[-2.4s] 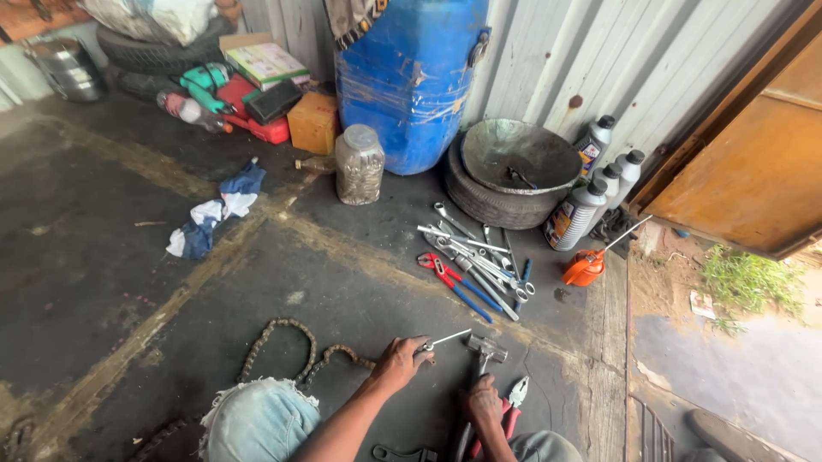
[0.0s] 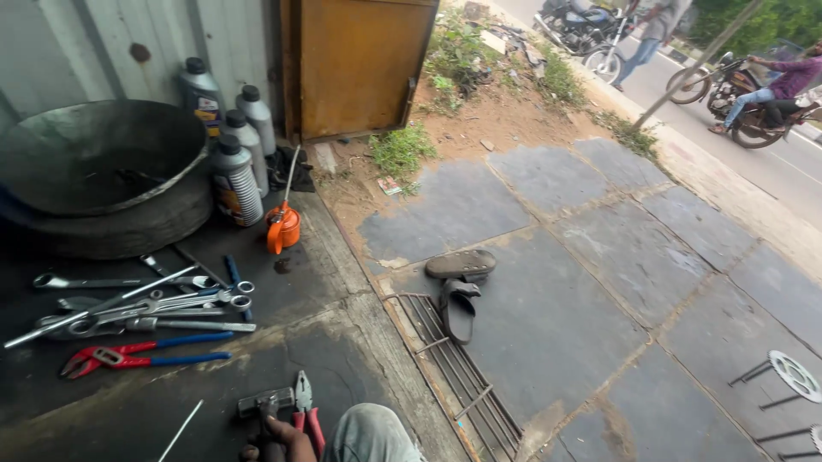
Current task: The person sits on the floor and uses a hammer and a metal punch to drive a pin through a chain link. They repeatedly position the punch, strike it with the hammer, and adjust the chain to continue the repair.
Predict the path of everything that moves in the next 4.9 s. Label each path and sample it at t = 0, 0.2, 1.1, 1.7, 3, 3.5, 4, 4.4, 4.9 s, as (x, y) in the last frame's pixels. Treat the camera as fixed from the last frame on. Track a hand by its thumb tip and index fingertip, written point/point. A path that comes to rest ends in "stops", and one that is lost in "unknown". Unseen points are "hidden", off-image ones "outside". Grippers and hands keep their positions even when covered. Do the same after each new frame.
steel hammer with dark handle: hidden (257, 450) outside outside outside outside outside stops

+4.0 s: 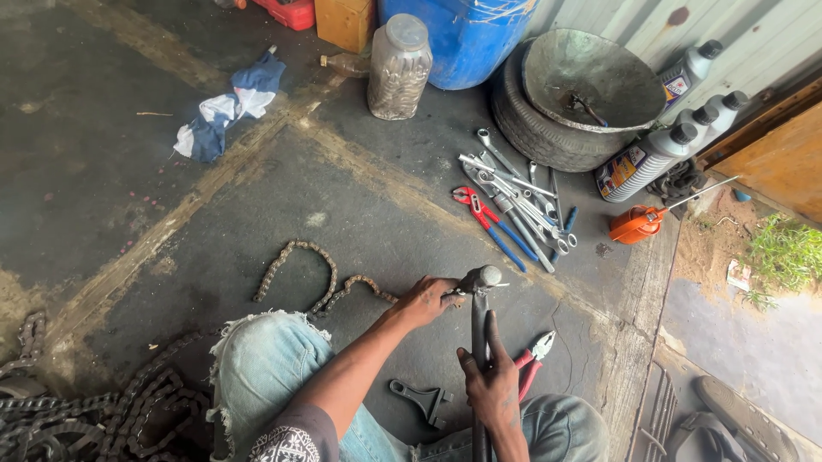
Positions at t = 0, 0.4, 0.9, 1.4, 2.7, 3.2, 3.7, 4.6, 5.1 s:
steel hammer with dark handle: (480, 330) (478, 330) (478, 329) (478, 327) (480, 335) (478, 335) (509, 325) (508, 347) (488, 340)
metal punch tool with thin rod: (457, 291) (454, 292) (453, 290) (453, 289) (458, 293) (457, 294) (466, 292) (448, 269) (438, 263)
left hand: (463, 298)/(464, 286) (460, 298)/(462, 287) (459, 298)/(460, 288) (459, 297)/(460, 288) (460, 302)/(461, 285) (456, 301)/(462, 286) (459, 302)/(458, 290) (450, 282)/(441, 272) (443, 274)/(433, 269)
right hand: (459, 351)/(495, 314) (458, 350)/(494, 315) (458, 351)/(494, 314) (457, 350)/(493, 312) (461, 357)/(496, 317) (459, 355)/(494, 315) (479, 359)/(523, 317) (487, 365)/(524, 334) (467, 356)/(497, 320)

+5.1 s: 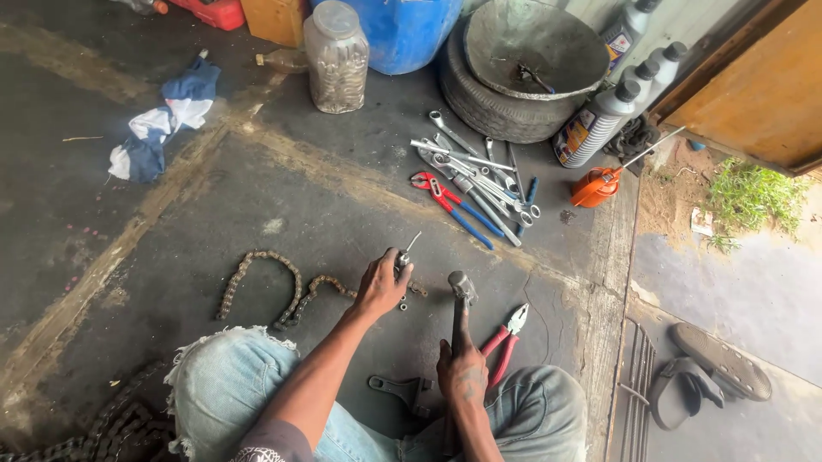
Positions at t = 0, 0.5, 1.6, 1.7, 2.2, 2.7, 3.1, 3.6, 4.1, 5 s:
steel hammer with dark handle: (461, 326) (446, 335) (428, 350) stops
metal punch tool with thin rod: (405, 255) (401, 257) (399, 261) (397, 260) (397, 262) (409, 252) (410, 253) (417, 258) (424, 267) (427, 268)
left hand: (410, 266)/(400, 262) (404, 268)/(390, 253) (392, 276)/(387, 257) (393, 277)/(386, 258) (395, 282)/(386, 262) (408, 252)/(402, 251) (419, 267)/(415, 261) (423, 270)/(420, 260) (428, 276)/(422, 262) (428, 279)/(423, 264)
right hand: (443, 344)/(469, 305) (435, 346)/(449, 311) (420, 297)/(423, 282) (423, 297)/(422, 285) stops

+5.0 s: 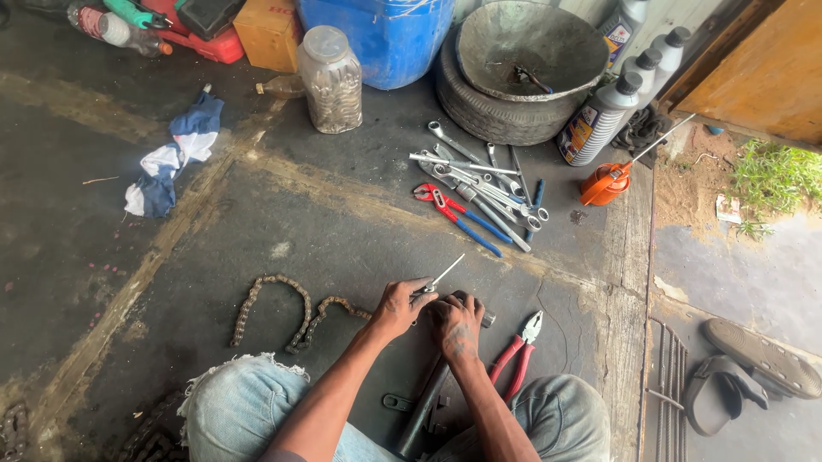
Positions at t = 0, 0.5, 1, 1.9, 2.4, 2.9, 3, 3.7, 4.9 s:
steel hammer with dark handle: (441, 366) (441, 366) (458, 345) (494, 322) (447, 334) (446, 333) (447, 333) stops
metal punch tool with thin rod: (434, 284) (435, 285) (436, 288) (436, 290) (429, 300) stops
right hand: (432, 314)/(431, 306) (432, 314)/(432, 306) (437, 339)/(482, 317) (484, 337)/(478, 327) (435, 357)/(462, 316) (432, 356)/(462, 316) (429, 353)/(462, 313) (431, 355)/(464, 317) (441, 357)/(470, 319)

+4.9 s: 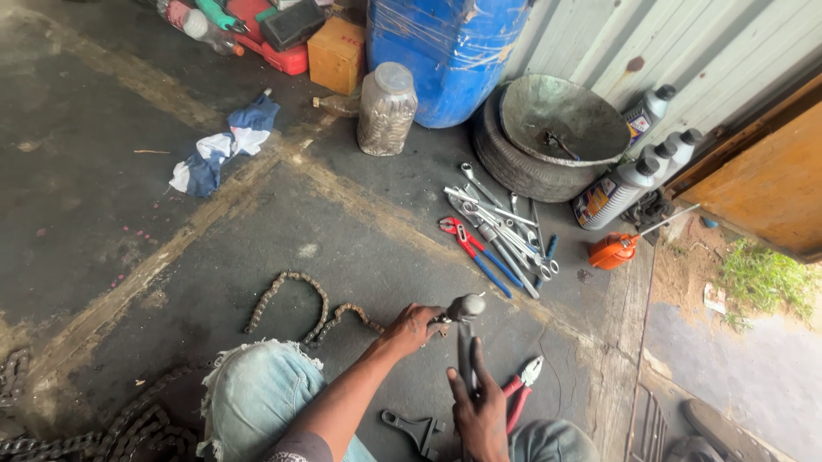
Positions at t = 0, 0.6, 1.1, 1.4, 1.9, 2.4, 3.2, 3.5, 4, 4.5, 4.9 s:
steel hammer with dark handle: (465, 349) (493, 362) (485, 354) (475, 356) (461, 359) (451, 378) stops
metal punch tool with thin rod: (441, 318) (449, 325) (400, 298) (402, 300) (405, 303) (427, 310) (429, 309) (427, 307) (437, 312) (436, 317) (430, 311)
short rusty roller chain: (325, 303) (325, 303) (424, 329) (383, 325) (310, 318) (329, 312) (332, 307) stops
left hand: (444, 327)/(445, 313) (446, 328)/(442, 323) (409, 315)/(400, 308) unknown
right hand: (452, 373)/(482, 343) (476, 391)/(505, 370) (462, 381)/(490, 364) unknown

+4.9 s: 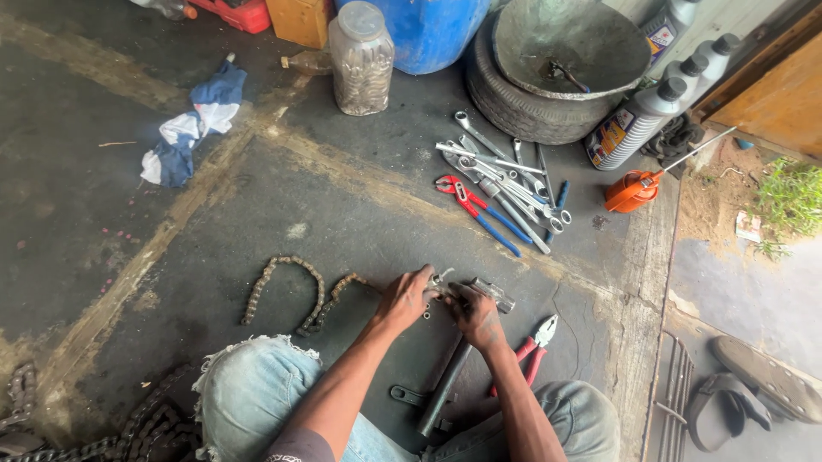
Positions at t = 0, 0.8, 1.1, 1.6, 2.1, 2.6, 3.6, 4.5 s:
metal punch tool with thin rod: (437, 278) (436, 288) (441, 285) (426, 260) (441, 263) (448, 267) (452, 270) (452, 274)
left hand: (433, 289)/(430, 276) (432, 289)/(427, 282) (431, 290)/(428, 283) (433, 271)/(429, 272) (453, 278)/(448, 272) (454, 283)/(448, 273) stops

